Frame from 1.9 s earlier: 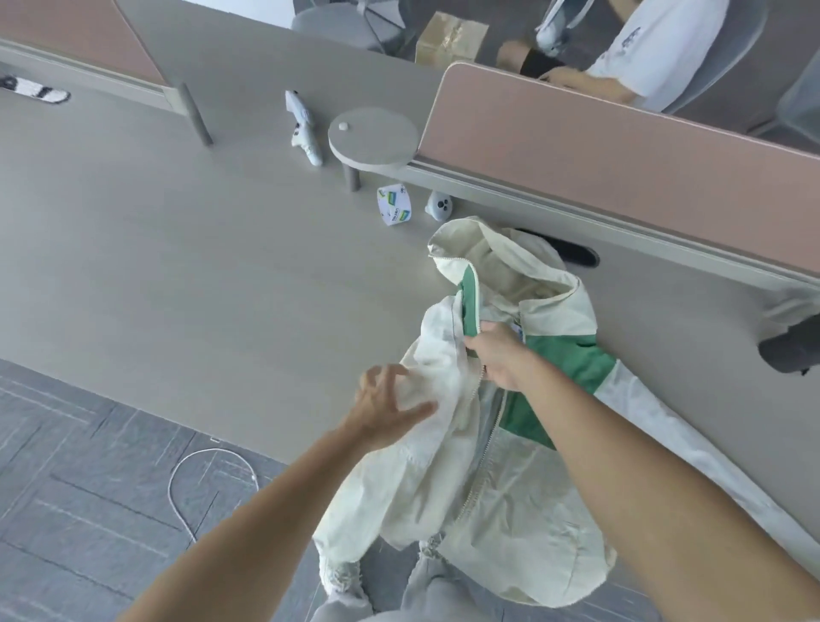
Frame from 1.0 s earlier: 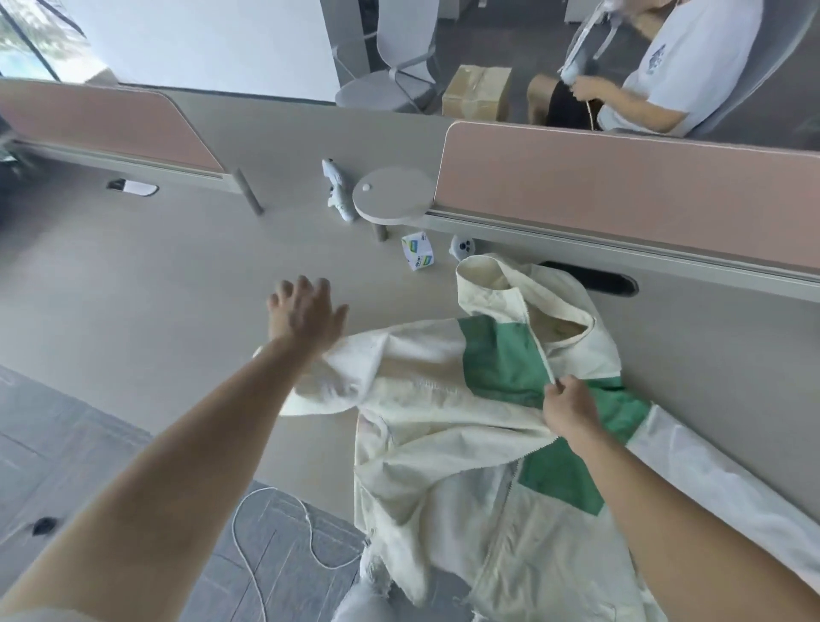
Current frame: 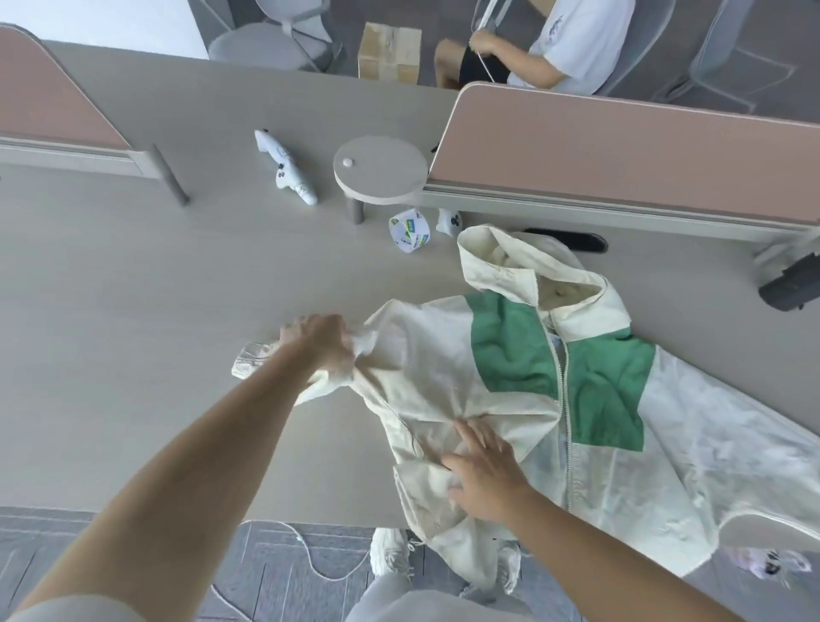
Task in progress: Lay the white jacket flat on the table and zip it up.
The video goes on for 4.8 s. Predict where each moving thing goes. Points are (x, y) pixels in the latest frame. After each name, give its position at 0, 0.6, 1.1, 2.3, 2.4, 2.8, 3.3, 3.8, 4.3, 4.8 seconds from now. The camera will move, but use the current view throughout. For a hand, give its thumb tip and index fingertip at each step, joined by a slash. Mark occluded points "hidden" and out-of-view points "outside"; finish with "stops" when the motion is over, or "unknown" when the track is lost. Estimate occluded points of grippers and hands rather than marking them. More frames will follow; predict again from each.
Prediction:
white jacket with green panels: (538, 417) (563, 425) (559, 422) (562, 419) (562, 418) (561, 416) (554, 414) (568, 429) (578, 454) (576, 453)
left hand: (352, 362)/(342, 337) (344, 385)/(338, 373) (282, 310)/(276, 334) (319, 357)/(325, 336) (276, 321)/(280, 311) (341, 380)/(312, 355) (335, 363)/(291, 327) (512, 452)/(510, 413) (510, 525)/(491, 467) (462, 547)/(471, 483)
right hand: (455, 484)/(446, 465) (482, 488)/(492, 481) (525, 533)/(512, 475) (520, 526)/(508, 470) (526, 522)/(509, 469) (524, 517)/(511, 466) (526, 518)/(506, 466) (547, 504)/(582, 476) (577, 597)/(580, 588) outside/(609, 618)

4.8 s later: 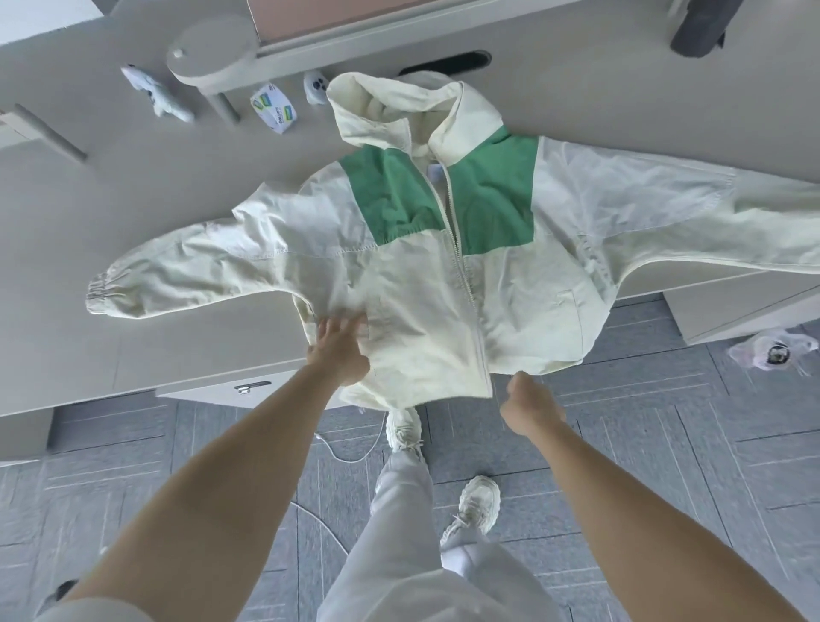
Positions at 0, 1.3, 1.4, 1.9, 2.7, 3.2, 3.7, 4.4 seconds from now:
white jacket with green panels: (448, 257) (433, 239) (436, 227) (440, 198) (456, 185) (455, 187) (455, 185) (443, 173)
left hand: (355, 361)/(361, 312) (409, 260)/(371, 220) (411, 250)/(371, 210) (412, 203)/(375, 180) (444, 148)/(412, 130) (443, 137)/(418, 119) (466, 147)/(460, 162) (435, 150)/(439, 164)
right hand: (517, 406)/(512, 393) (459, 236)/(466, 210) (460, 221)/(465, 195) (457, 174)/(460, 160) (467, 104)/(470, 85) (452, 116)/(459, 114) (443, 103)/(460, 109) (431, 70)/(436, 78)

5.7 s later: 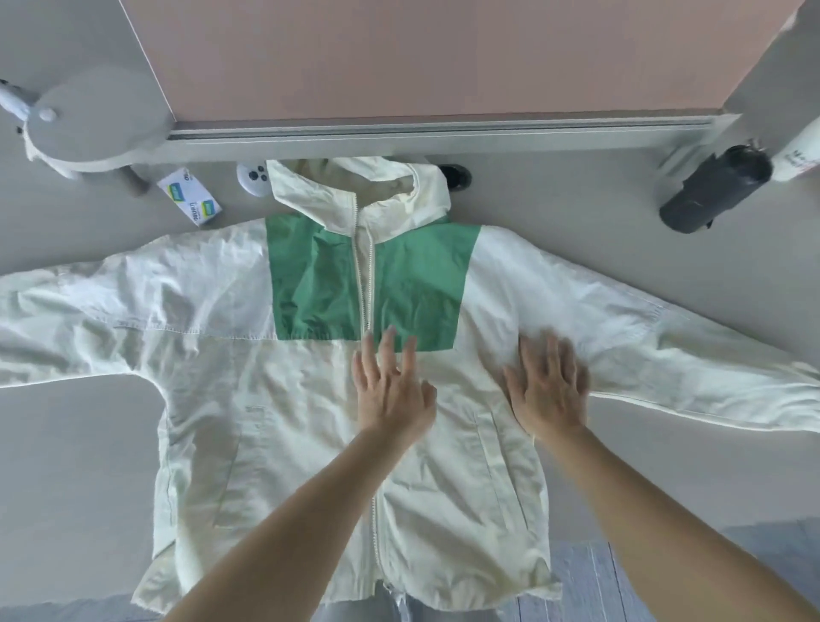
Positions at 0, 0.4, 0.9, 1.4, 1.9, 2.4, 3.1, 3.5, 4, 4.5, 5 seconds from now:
white jacket with green panels: (365, 372) (366, 380) (385, 391) (387, 418) (384, 456) (375, 453) (372, 432) (357, 438) (357, 442) (392, 413) (457, 385)
left hand: (427, 375)/(407, 326) (466, 413)/(443, 365) (425, 490)/(367, 490) (381, 526)/(375, 535) (379, 522)/(394, 538) (372, 529)/(378, 540) (333, 560)/(317, 596) outside (372, 574)/(367, 567) (584, 428)/(559, 397) (611, 401)/(585, 358)
right hand: (510, 366)/(525, 335) (549, 373)/(553, 335) (503, 454)/(499, 429) outside/(510, 526) (571, 584)/(588, 580) (613, 595)/(592, 560) (449, 593)/(414, 557) (431, 587)/(387, 547) (440, 547)/(419, 511) (656, 386)/(648, 380) (783, 336)/(789, 334)

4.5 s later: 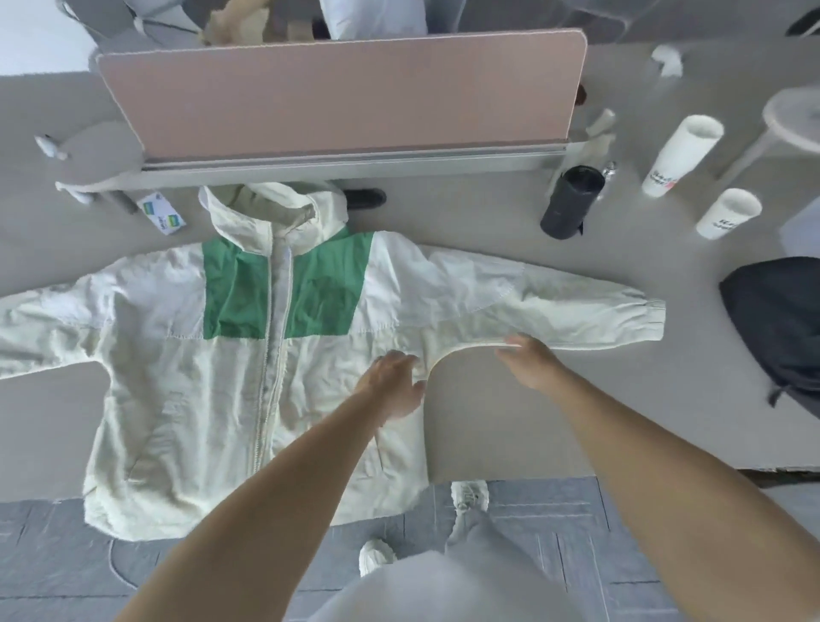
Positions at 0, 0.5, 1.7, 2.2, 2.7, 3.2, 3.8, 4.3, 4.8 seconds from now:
white jacket with green panels: (272, 359) (314, 335) (258, 374) (268, 356) (270, 362) (270, 358) (243, 348) (194, 347) (216, 356)
left hand: (423, 378)/(416, 358) (469, 367)/(459, 336) (243, 357)/(233, 305) (173, 318)/(185, 288) (179, 355)/(197, 353) (178, 364)/(194, 354) (18, 355)/(32, 374) outside (216, 339)/(236, 324)
right hand: (495, 351)/(500, 350) (620, 317)/(630, 317) (343, 369)/(331, 329) (338, 370)/(334, 328) (333, 374)/(341, 342) (292, 368)/(295, 331) (177, 410)/(171, 376) (155, 355)/(178, 339) (247, 246)/(263, 269)

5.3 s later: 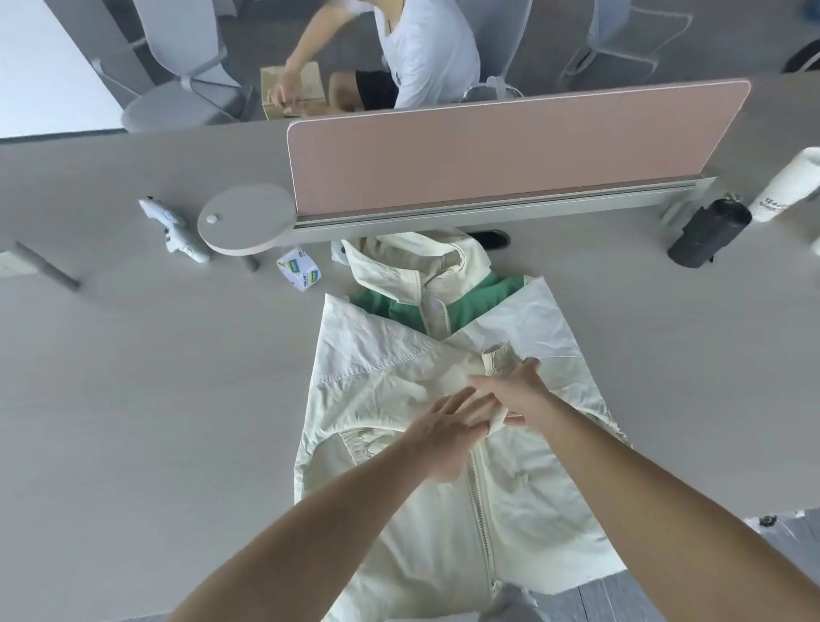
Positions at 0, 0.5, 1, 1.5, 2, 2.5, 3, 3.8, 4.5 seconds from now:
white jacket with green panels: (455, 417) (454, 416) (446, 412) (447, 408) (451, 406) (451, 406) (452, 407) (459, 404) (464, 401)
left hand: (455, 445)/(490, 423) (344, 412)/(331, 372) (286, 430)/(284, 414) (318, 422)/(345, 370) (342, 421)/(326, 406) (333, 410)/(311, 394) (419, 451)/(391, 402) (399, 441)/(409, 407) (436, 424)/(435, 405)
right hand: (466, 378)/(513, 373) (471, 319)/(461, 296) (498, 357)/(499, 345) (464, 404)/(452, 372) (487, 382)/(500, 365) (510, 367)/(499, 354) (569, 427)/(563, 391) (530, 357)/(524, 324) (499, 381)/(483, 354)

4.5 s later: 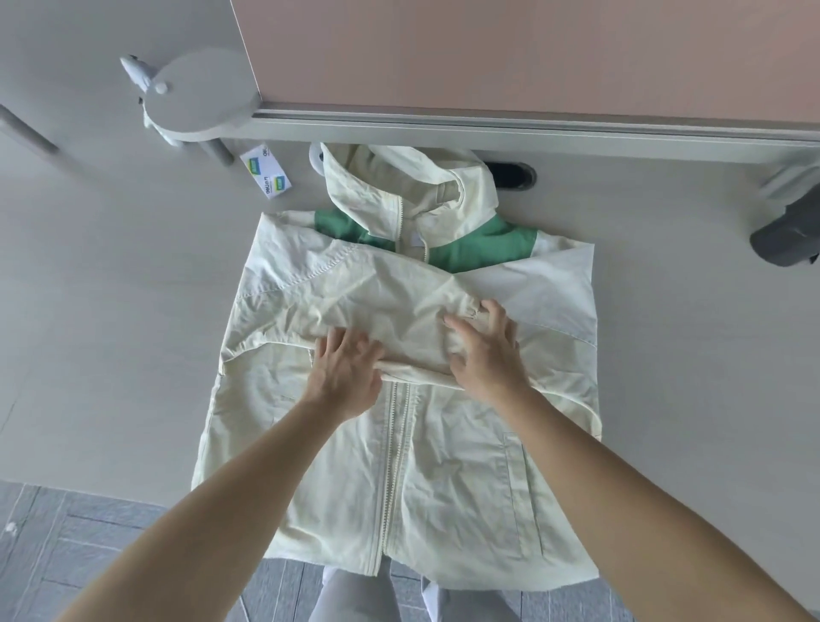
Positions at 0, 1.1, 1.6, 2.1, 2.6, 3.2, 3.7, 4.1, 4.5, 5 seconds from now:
white jacket with green panels: (407, 365) (404, 372) (396, 387) (386, 398) (401, 365) (409, 343) (392, 369) (386, 372) (390, 374) (400, 335)
left hand: (369, 383)/(372, 362) (371, 459)/(369, 489) (368, 487)/(369, 472) (294, 516)/(296, 470) (333, 451)/(340, 413) (290, 482)/(319, 426) (208, 492)/(239, 478) (287, 551)/(301, 505) (340, 518)/(350, 478) (380, 476)/(399, 437)
right hand: (454, 354)/(446, 317) (399, 486)/(411, 468) (412, 506)/(419, 514) (449, 551)/(461, 499) (454, 457)/(461, 417) (451, 509)/(436, 466) (440, 485)/(425, 456) (399, 577)/(415, 509) (402, 545)/(411, 508) (435, 478)/(425, 451)

